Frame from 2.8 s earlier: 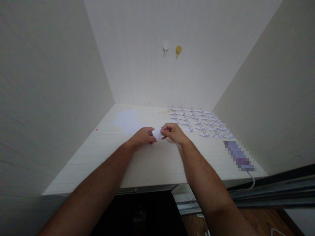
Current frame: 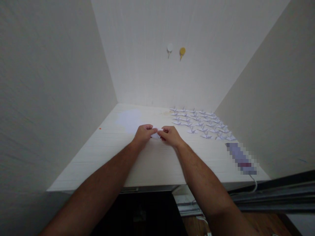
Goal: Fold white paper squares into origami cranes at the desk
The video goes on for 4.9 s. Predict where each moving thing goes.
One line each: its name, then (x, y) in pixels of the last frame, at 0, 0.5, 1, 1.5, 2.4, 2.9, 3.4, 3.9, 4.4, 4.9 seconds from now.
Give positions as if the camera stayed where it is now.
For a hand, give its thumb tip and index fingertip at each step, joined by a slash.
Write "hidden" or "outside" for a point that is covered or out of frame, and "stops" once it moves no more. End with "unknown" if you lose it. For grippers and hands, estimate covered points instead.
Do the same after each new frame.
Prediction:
left hand: (158, 130)/(154, 133) (156, 127)/(151, 130) (158, 132)/(157, 129) (156, 126)/(152, 126) (155, 128)/(154, 130) stops
right hand: (158, 132)/(161, 136) (157, 133)/(160, 136) (162, 129)/(163, 131) (158, 130)/(162, 128) (160, 130)/(157, 131) (159, 132)/(156, 133) (161, 128)/(161, 128) (160, 133)/(161, 134) stops

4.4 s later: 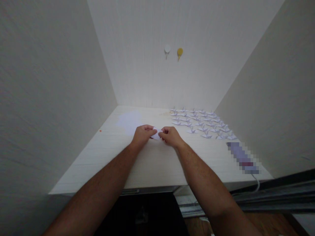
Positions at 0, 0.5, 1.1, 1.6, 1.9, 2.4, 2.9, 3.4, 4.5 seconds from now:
left hand: (159, 131)/(155, 130) (159, 131)/(156, 131) (159, 130)/(156, 132) (156, 127)/(155, 130) (158, 130)/(155, 131) (151, 123)/(155, 130) (156, 133)/(153, 132) (160, 135)/(157, 134) (160, 135)/(159, 135)
right hand: (159, 134)/(160, 136) (158, 133)/(161, 136) (158, 134)/(161, 137) (156, 133)/(160, 135) (156, 133)/(161, 136) (160, 130)/(158, 129) (159, 133)/(159, 132) (162, 130)/(163, 130) (162, 131)/(165, 130)

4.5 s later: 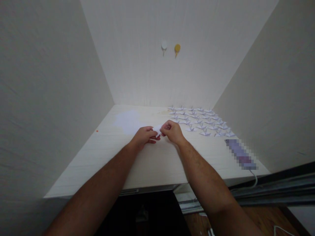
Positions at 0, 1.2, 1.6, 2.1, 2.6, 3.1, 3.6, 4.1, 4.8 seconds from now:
left hand: (159, 134)/(157, 134) (157, 130)/(154, 133) (158, 130)/(155, 132) (155, 129)/(151, 131) (154, 127)/(151, 130) (155, 128)/(153, 130) (156, 133)/(156, 131) (155, 131)/(153, 135) (154, 129)/(152, 132)
right hand: (160, 130)/(163, 129) (157, 130)/(159, 132) (158, 130)/(160, 133) (156, 132)/(158, 135) (156, 132)/(158, 134) (159, 134)/(160, 136) (160, 128)/(161, 129) (159, 128)/(160, 129) (160, 130)/(157, 130)

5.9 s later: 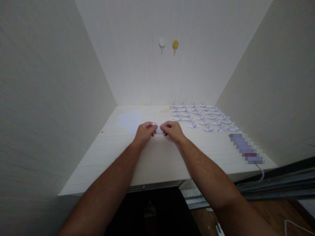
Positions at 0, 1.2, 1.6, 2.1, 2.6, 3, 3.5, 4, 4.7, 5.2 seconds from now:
left hand: (158, 126)/(157, 127) (159, 128)/(156, 130) (157, 126)/(154, 129) (155, 124)/(151, 125) (159, 128)/(156, 127) stops

